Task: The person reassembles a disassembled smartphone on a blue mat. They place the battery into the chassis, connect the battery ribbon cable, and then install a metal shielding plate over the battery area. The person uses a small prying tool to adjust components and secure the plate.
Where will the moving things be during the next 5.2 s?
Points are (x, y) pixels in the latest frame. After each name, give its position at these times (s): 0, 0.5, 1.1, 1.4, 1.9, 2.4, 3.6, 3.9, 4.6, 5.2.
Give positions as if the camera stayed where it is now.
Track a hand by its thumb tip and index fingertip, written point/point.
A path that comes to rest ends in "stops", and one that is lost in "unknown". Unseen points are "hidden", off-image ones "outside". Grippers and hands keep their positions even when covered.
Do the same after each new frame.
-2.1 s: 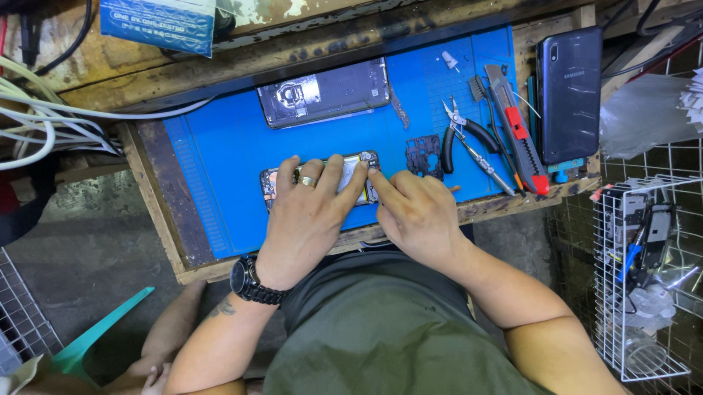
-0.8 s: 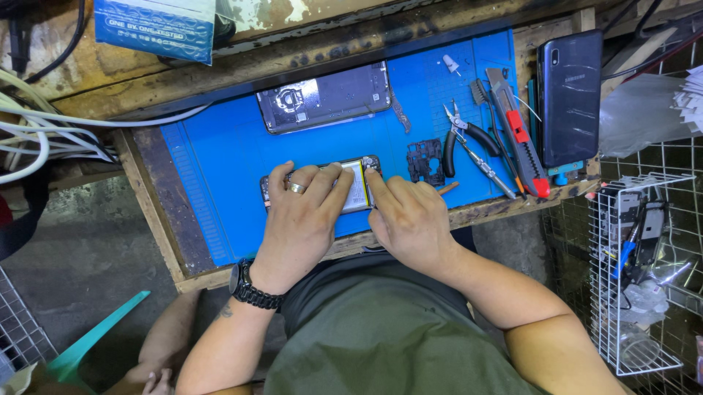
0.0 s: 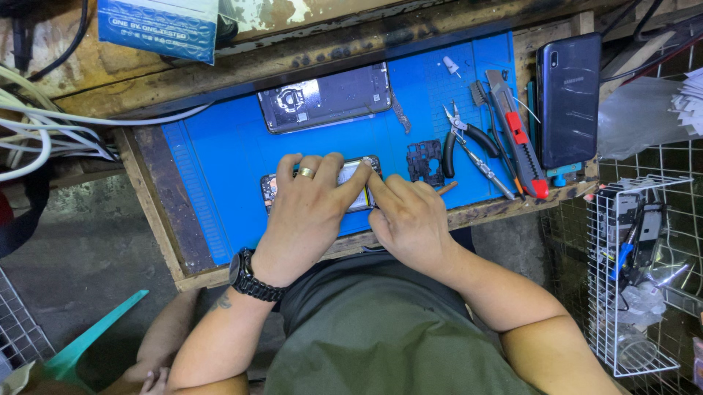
left hand: (343, 192)/(366, 163) (340, 193)/(364, 162) (330, 203)/(347, 169) (333, 207)/(348, 174) (331, 208)/(346, 177) (335, 206)/(356, 177) (333, 207)/(348, 174) stops
right hand: (378, 210)/(366, 172) (385, 209)/(377, 173) (380, 206)/(369, 173) (380, 204)/(368, 173) (379, 205)/(367, 175) (385, 175)/(384, 168) (371, 162)/(376, 148) stops

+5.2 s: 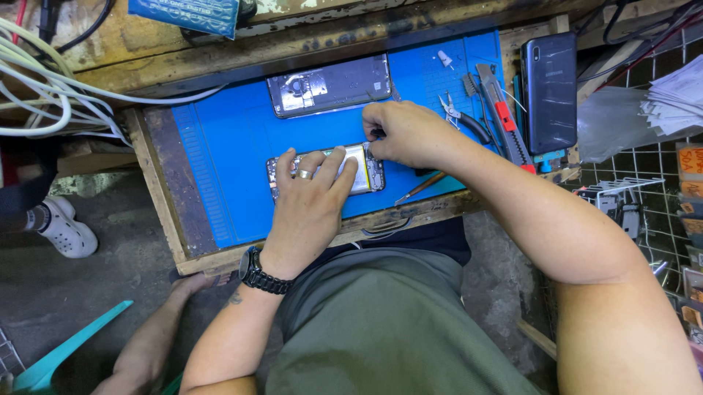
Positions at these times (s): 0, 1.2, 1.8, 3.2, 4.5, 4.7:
right hand: (373, 151)/(377, 137) (374, 154)/(378, 136) (384, 135)/(383, 128) (377, 184)/(366, 159) stops

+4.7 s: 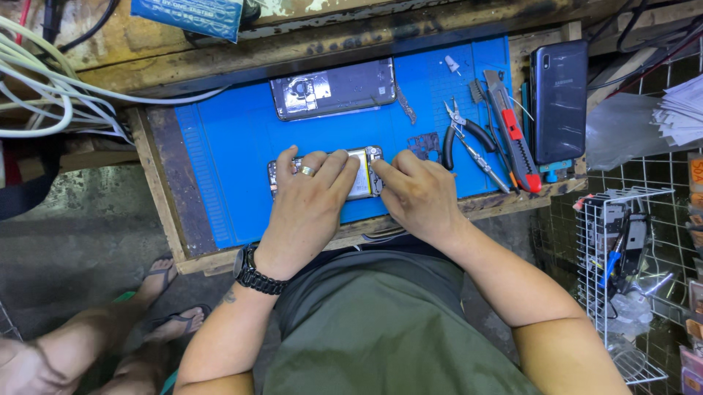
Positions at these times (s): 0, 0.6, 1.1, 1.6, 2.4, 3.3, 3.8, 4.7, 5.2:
small black speaker cover: hidden hidden hidden (389, 173) (377, 175) (374, 171) stops
left hand: (337, 188)/(355, 160) (347, 186)/(365, 164) (343, 187)/(365, 158) (356, 204)/(354, 174) (343, 202)/(356, 172) (340, 201)/(368, 175) (341, 201)/(368, 173) (364, 206)/(369, 177) (364, 203)/(371, 176)
right hand: (386, 185)/(374, 163) (401, 176)/(389, 157) (408, 179)/(405, 136) (391, 174)/(384, 153) (380, 176)/(366, 151) (387, 167)/(380, 150) (392, 169)/(376, 150) (404, 167)/(394, 152) (407, 173)/(400, 160)

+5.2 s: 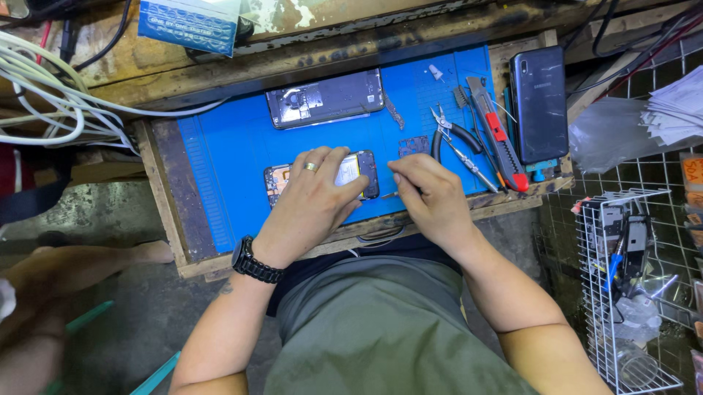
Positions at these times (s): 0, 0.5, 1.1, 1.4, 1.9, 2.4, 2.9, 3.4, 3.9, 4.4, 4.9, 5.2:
right hand: (398, 177)/(391, 164) (375, 180)/(379, 146) (378, 166)/(374, 153) (374, 157)/(370, 157) (371, 157)/(372, 158) (373, 157)/(374, 158) (374, 158)/(373, 159) (377, 158)/(374, 159) (376, 159)/(376, 159) (376, 158)/(377, 158) (375, 157)/(377, 159) (367, 158)/(375, 161)

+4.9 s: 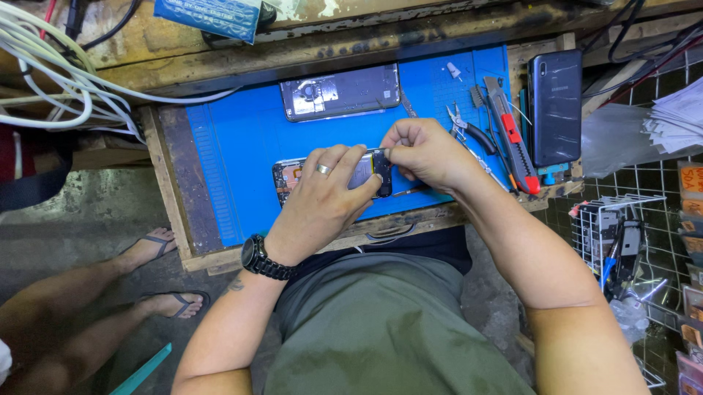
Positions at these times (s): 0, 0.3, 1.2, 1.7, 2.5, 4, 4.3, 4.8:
opened smartphone chassis with battery: (332, 178) (332, 179) (333, 179) (337, 178) (361, 165) (364, 184) stops
left hand: (370, 202)/(376, 179) (370, 203)/(374, 180) (355, 212)/(359, 153) (357, 207)/(359, 155) (354, 158)/(348, 132) (356, 208)/(350, 144) (360, 213)/(352, 151) (370, 220)/(366, 160)
right hand: (383, 154)/(385, 155) (376, 154)/(383, 157) (411, 181)/(408, 167) (415, 199)/(411, 184) (369, 210)/(404, 147) (365, 225)/(368, 132) (362, 229)/(372, 132) (365, 229)/(380, 139)

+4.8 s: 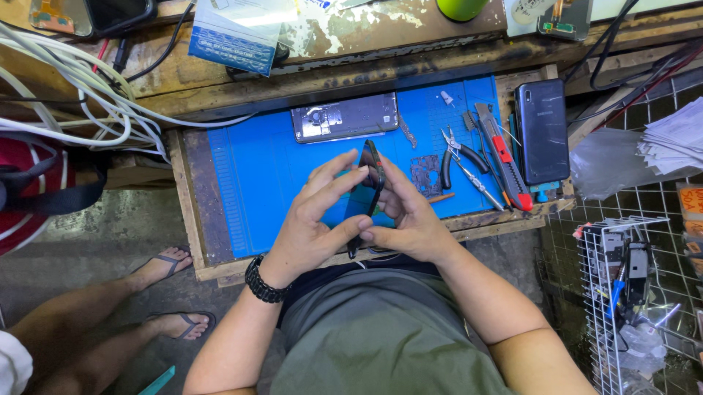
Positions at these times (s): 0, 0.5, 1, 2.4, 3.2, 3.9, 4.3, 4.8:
opened smartphone chassis with battery: (365, 197) (353, 193) (346, 187) stops
orange-handled prying tool: (438, 199) (438, 199) (438, 199) (430, 195) (412, 186) (403, 178) (403, 172) (454, 170)
left hand: (370, 224)/(366, 170) (350, 198)/(350, 163) (358, 174)/(375, 158) (342, 219)/(339, 169) (340, 222)/(325, 162) (311, 222)/(301, 179) (312, 221)/(307, 182) (356, 217)/(346, 188)
right hand: (366, 235)/(378, 154) (356, 227)/(382, 158) (382, 242)/(391, 188) (431, 196)/(436, 177) (410, 190)/(417, 171) (404, 183)/(408, 158) (416, 177)/(418, 168) (435, 174)/(435, 155)

